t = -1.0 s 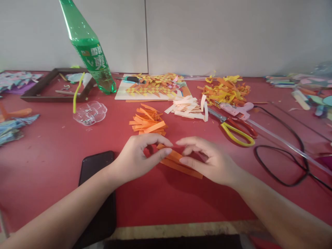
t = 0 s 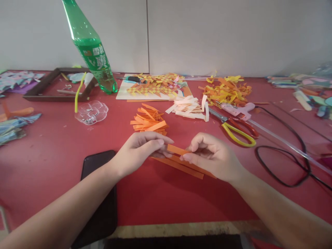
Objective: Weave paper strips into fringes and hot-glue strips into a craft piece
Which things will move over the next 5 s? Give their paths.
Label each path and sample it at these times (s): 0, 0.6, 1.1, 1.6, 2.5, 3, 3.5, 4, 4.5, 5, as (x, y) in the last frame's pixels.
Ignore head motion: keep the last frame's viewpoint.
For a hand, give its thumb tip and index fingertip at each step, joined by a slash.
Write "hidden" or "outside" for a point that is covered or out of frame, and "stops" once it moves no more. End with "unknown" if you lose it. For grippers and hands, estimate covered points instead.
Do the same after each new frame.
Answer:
orange paper strip: (178, 150) (179, 147) (177, 144) (156, 142) hidden hidden hidden hidden hidden hidden
orange paper strip: hidden hidden hidden hidden (177, 164) (174, 166) (178, 154) (180, 166) (175, 152) (177, 153)
left hand: (168, 142)/(172, 144) (171, 147)/(166, 146) (164, 139)/(159, 140) (146, 128)/(148, 114) (175, 161)/(159, 142) (169, 156)/(164, 134) (178, 160)/(174, 147) (171, 147)/(170, 148) (172, 140)/(172, 147) (175, 154)/(172, 149)
right hand: (184, 155)/(195, 153) (188, 150)/(195, 149) (190, 147)/(196, 148) (178, 167)/(182, 168) (183, 164)/(179, 159) (180, 163)/(181, 166) (178, 159)/(192, 159) (187, 172)/(179, 173) (185, 157)/(191, 152) (181, 159)/(187, 155)

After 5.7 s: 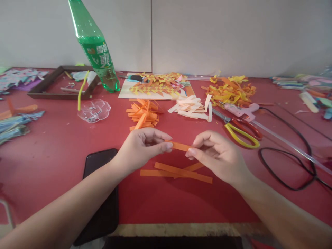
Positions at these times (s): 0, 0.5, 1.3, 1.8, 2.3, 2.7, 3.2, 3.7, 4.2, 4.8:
orange paper strip: (181, 147) (180, 143) (182, 158) (151, 135) hidden hidden hidden hidden hidden hidden
orange paper strip: hidden hidden hidden (171, 165) (179, 155) (182, 155) (179, 150) (179, 152) (182, 152) (181, 145)
left hand: (175, 145)/(169, 142) (172, 140)/(169, 139) (176, 156)/(179, 156) (165, 139)/(159, 120) (172, 149)/(173, 153) (173, 150)/(170, 148) (165, 154)/(175, 145) (178, 156)/(176, 147) (174, 151)/(175, 149) (171, 142)/(170, 142)
right hand: (190, 149)/(196, 148) (191, 145)/(197, 146) (192, 164)/(190, 164) (179, 169)/(185, 170) (185, 160)/(177, 153) (187, 166)/(192, 172) (185, 154)/(198, 153) (185, 155)/(200, 155) (186, 155)/(197, 153) (191, 146)/(199, 147)

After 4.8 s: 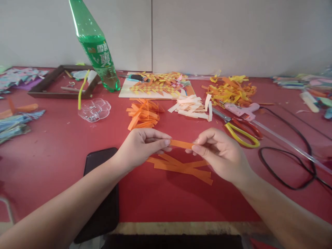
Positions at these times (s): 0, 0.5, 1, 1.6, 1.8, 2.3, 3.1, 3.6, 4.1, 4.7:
orange paper strip: (182, 144) (146, 115) (147, 114) (147, 114) (147, 114) (147, 114) (147, 114) (147, 114) (147, 114) hidden
orange paper strip: hidden hidden (179, 153) (183, 173) (189, 178) (178, 153) (181, 149) (182, 145) (180, 144) (151, 135)
left hand: (171, 141)/(170, 142) (139, 120)/(140, 105) (179, 162)/(175, 157) (175, 149)/(173, 136) (175, 154)/(176, 145) (172, 145)/(175, 145) (175, 148)/(172, 146) (173, 145)/(169, 141) (170, 142)/(168, 141) (159, 135)/(164, 129)
right hand: (191, 145)/(199, 146) (180, 172)/(183, 168) (185, 159)/(188, 159) (189, 170)/(177, 171) (185, 173)/(184, 176) (187, 152)/(193, 152) (191, 150)/(195, 149) (191, 147)/(198, 144) (191, 145)/(192, 140) (180, 157)/(180, 157)

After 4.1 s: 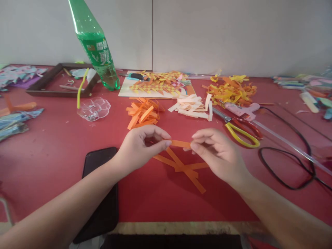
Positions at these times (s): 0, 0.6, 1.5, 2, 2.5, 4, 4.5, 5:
orange paper strip: (181, 144) (151, 135) (157, 125) (157, 125) (157, 125) (157, 125) hidden hidden
orange paper strip: hidden (173, 153) (197, 175) (178, 148) (180, 151) (148, 119) hidden hidden
orange paper strip: hidden hidden hidden (177, 163) (177, 163) (170, 158) (174, 157) (175, 155)
left hand: (170, 142)/(168, 141) (159, 134)/(164, 128) (171, 152)/(178, 144) (169, 150)/(178, 134) (175, 148)/(171, 146) (150, 126)/(152, 119) (169, 157)/(168, 152) (170, 157)/(168, 151)
right hand: (191, 145)/(192, 140) (180, 156)/(180, 157) (189, 166)/(184, 165) (185, 160)/(193, 156) (185, 157)/(190, 153) (177, 162)/(178, 159) (178, 157)/(182, 155) (181, 155)/(180, 154)

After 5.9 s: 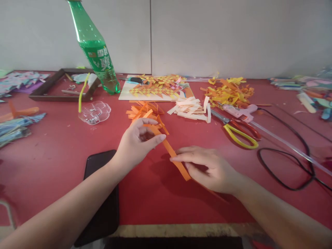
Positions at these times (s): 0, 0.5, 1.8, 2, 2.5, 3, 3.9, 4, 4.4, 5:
orange paper strip: (171, 150) (175, 146) (181, 150) (179, 146) (180, 142) (158, 126) (153, 128) hidden hidden hidden
orange paper strip: (213, 194) (184, 208) (184, 208) (184, 208) (184, 208) (184, 208) (176, 159) (174, 163) (180, 151) (180, 153)
left hand: (166, 134)/(156, 127) (167, 137)/(163, 138) (173, 141)/(174, 145) (173, 141)/(173, 144) (170, 140)/(170, 138) (149, 128)/(150, 122) (172, 150)/(172, 150) (173, 147)/(168, 141) (172, 147)/(174, 139) (177, 157)/(175, 148)
right hand: (188, 162)/(173, 162) (182, 160)/(184, 160) (185, 156)/(190, 150) (187, 150)/(194, 148) (189, 145)/(196, 144) (185, 177)/(185, 162) (191, 164)/(178, 168) (189, 170)/(173, 174) (186, 155)/(194, 164) (184, 156)/(197, 155)

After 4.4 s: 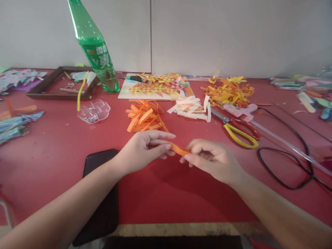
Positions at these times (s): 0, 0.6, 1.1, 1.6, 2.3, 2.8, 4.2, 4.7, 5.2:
orange paper strip: (179, 150) (179, 152) (180, 148) (177, 141) (186, 174) stops
pale pink paper strip: hidden hidden hidden hidden hidden hidden (201, 128) (181, 164) (179, 154)
left hand: (172, 146)/(174, 138) (177, 156)/(175, 147) (172, 146)/(170, 143) (171, 140)/(166, 137) (172, 164)/(172, 163) (178, 178)/(180, 166) (168, 147)/(169, 140) (176, 155)/(168, 154) (174, 156)/(173, 148)
right hand: (186, 155)/(194, 163) (184, 155)/(197, 154) (189, 147)/(198, 147) (187, 138)/(192, 135) (172, 134)/(171, 134) (202, 99)/(203, 103) (205, 127)/(211, 129) (175, 180)/(182, 154) (187, 145)/(187, 140)

